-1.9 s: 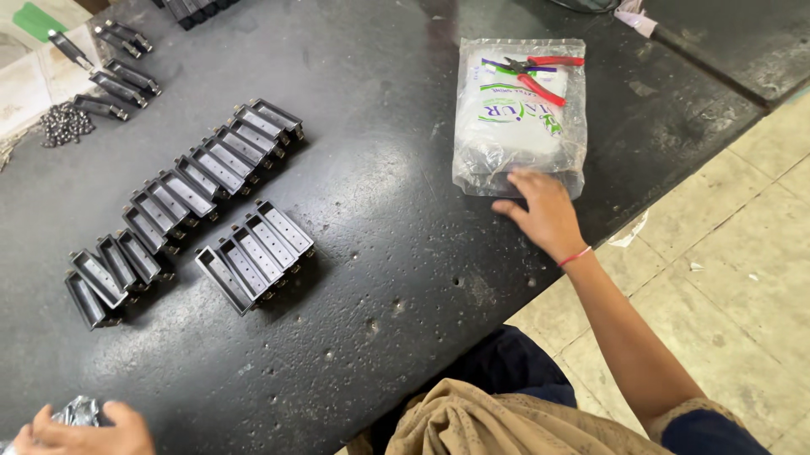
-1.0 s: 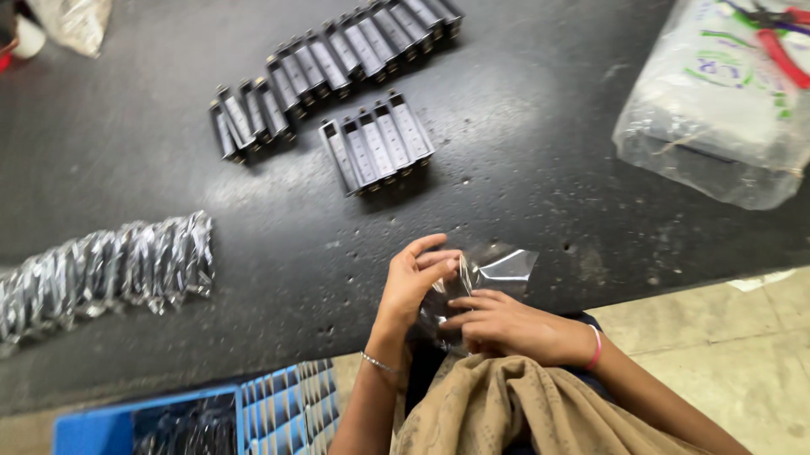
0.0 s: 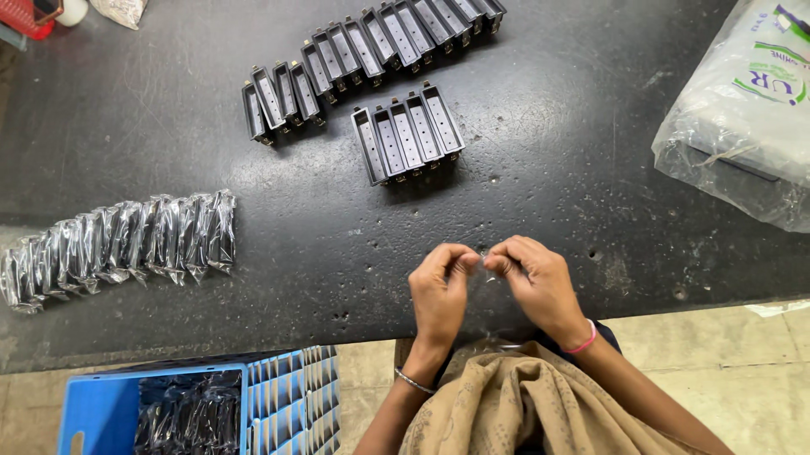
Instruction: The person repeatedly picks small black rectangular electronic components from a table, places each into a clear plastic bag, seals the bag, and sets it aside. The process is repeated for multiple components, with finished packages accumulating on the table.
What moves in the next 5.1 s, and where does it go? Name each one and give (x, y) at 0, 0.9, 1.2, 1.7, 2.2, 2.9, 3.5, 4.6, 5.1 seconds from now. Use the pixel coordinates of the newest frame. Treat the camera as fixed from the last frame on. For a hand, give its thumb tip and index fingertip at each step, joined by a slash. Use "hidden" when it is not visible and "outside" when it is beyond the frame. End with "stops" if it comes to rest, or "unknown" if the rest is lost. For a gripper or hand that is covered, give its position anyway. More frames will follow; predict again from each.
clear plastic bag: (487, 303) (495, 296) (491, 298) (488, 299) (467, 285) (503, 350) (491, 301) (473, 235) (393, 246)
left hand: (470, 252)/(470, 254) (458, 241)/(463, 257) (452, 241)/(459, 253) (451, 238)/(457, 252) (412, 226)/(412, 212) (423, 243)/(470, 263) (434, 290)/(447, 256) (423, 268)/(418, 258) (346, 242)/(336, 235)
right hand: (492, 260)/(494, 261) (496, 244)/(492, 252) (496, 241)/(493, 257) (494, 239)/(491, 257) (537, 240)/(527, 277) (492, 300)/(483, 309) (502, 248)/(491, 261) (447, 270)/(440, 203) (435, 289)/(421, 233)

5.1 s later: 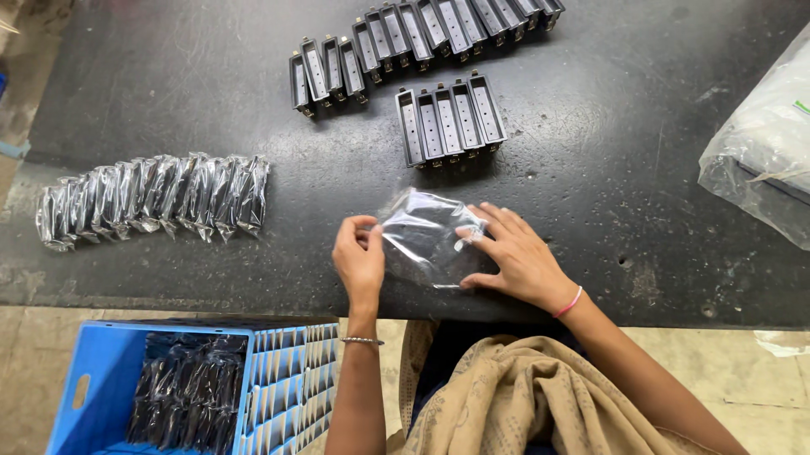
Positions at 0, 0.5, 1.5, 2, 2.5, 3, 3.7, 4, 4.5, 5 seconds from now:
clear plastic bag: (427, 238) (401, 231) (397, 228) (405, 229) (462, 221) (466, 229) (481, 259) (476, 252) (488, 256) (486, 271)
black rectangular component: (487, 110) (487, 110) (508, 149) (501, 252) (479, 229) (469, 236) (466, 262) (464, 254) (476, 256) (482, 271)
left hand: (379, 228)/(370, 220) (467, 256)/(434, 209) (448, 227)/(442, 205) (463, 228)/(457, 203) (516, 251)/(512, 217) (489, 287)/(484, 255) (472, 251)/(473, 241) (481, 269)/(483, 258) (479, 238)/(474, 229) (467, 234)/(445, 230)
right hand: (463, 285)/(457, 228) (467, 267)/(450, 223) (516, 183)/(529, 173) (540, 244)/(541, 249) (508, 253)/(500, 231) (489, 261)/(487, 249) (549, 251)/(534, 244) (576, 252)/(561, 246) (556, 256)/(542, 250) (551, 256)/(538, 251)

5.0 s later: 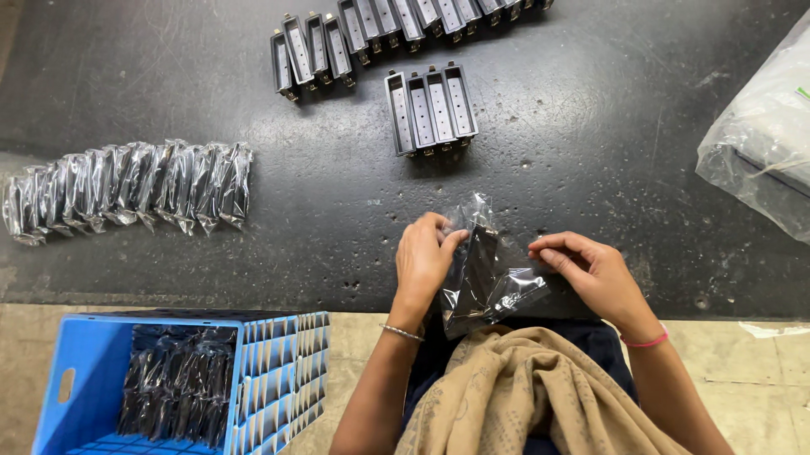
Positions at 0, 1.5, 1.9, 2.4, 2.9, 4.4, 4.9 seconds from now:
clear plastic bag: (481, 268) (481, 240) (486, 270) (507, 264) (500, 264) (491, 253) (492, 255)
black rectangular component: (477, 268) (492, 252) (491, 270) (507, 270) (500, 268) (486, 259) (487, 261)
left hand: (462, 230)/(439, 225) (479, 277)/(444, 216) (481, 241)/(471, 240) (494, 266)/(497, 243) (505, 264)/(497, 224) (492, 257)/(481, 239) (490, 262)/(483, 243)
right hand: (548, 253)/(534, 248) (511, 253)/(500, 238) (504, 278)/(491, 259) (518, 273)/(505, 250) (511, 276)/(493, 251) (509, 259)/(495, 225) (505, 250)/(492, 222)

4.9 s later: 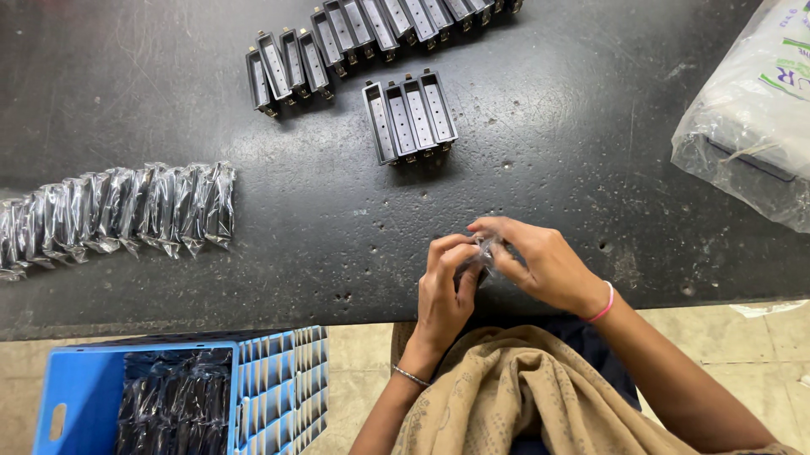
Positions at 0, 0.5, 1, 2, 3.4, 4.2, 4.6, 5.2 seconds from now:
clear plastic bag: (481, 255) (474, 260) (477, 264) (475, 263) (474, 261) (475, 265) (473, 260) (207, 196)
black rectangular component: (476, 262) (469, 266) (472, 269) (471, 270) (472, 268) (474, 269) (472, 263) (208, 197)
left hand: (479, 262)/(471, 244) (464, 264)/(468, 246) (463, 268)/(476, 247) (468, 263)/(474, 241) (467, 265)/(477, 248) (475, 262)/(467, 243) (486, 276)/(466, 230) (216, 180)/(180, 149)
right hand: (493, 250)/(478, 223) (487, 252)/(479, 235) (498, 256)/(471, 237) (490, 252)/(484, 237) (495, 258)/(477, 236) (498, 264)/(480, 244) (497, 236)/(491, 228) (530, 273)/(513, 260)

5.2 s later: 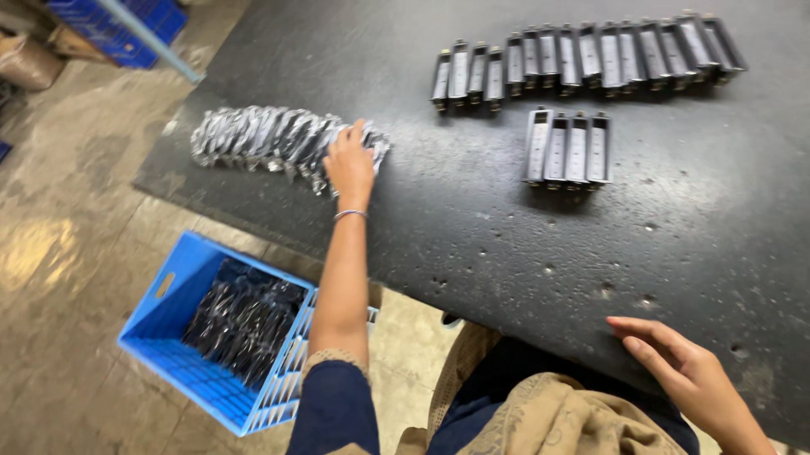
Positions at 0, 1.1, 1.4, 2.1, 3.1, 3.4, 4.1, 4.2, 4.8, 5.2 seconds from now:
clear plastic bag: hidden hidden hidden (639, 334) (613, 343) (596, 326) (599, 338) (598, 343) (595, 338) (585, 329)
left hand: (373, 146)/(361, 112) (521, 238)/(512, 208) (543, 254)/(539, 226) (649, 325)/(636, 278) (609, 297)/(577, 227) (583, 273)/(581, 268) (598, 282)/(602, 272) (607, 289)/(607, 284) (597, 280)/(597, 289) (570, 258)/(577, 273)
right hand: (634, 345)/(617, 325) outside outside (650, 294)/(647, 278) (602, 299)/(598, 285) (621, 284)/(619, 277) (618, 281)/(617, 299) (617, 279)/(612, 289) (620, 276)/(612, 292) (611, 295)/(598, 293)

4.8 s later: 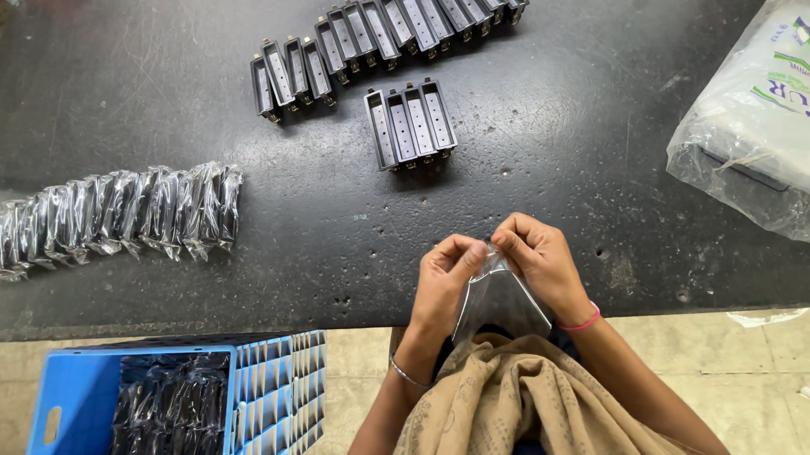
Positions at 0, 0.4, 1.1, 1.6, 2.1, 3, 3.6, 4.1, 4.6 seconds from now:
clear plastic bag: (497, 298) (487, 294) (491, 291) (491, 281) (541, 229) (391, 245) (375, 234) (371, 234) (404, 240)
black rectangular component: (439, 115) (439, 115) (439, 115) (439, 115) (439, 115) (439, 115) (439, 115) (486, 179) (480, 245)
left hand: (479, 247)/(483, 254) (451, 234)/(461, 246) (447, 238)/(449, 245) (506, 256)/(517, 251) (532, 299)/(529, 284) (351, 237)/(332, 224) (413, 235)/(401, 212) (413, 230)/(407, 210) (456, 244)/(446, 214)
right hand: (498, 233)/(498, 248) (497, 253)/(487, 254) (543, 229)/(527, 271) (494, 287)/(487, 274) (486, 243)/(525, 172) (433, 293)/(429, 216) (456, 172)/(447, 139) (495, 197)/(510, 199) (509, 244)/(513, 250)

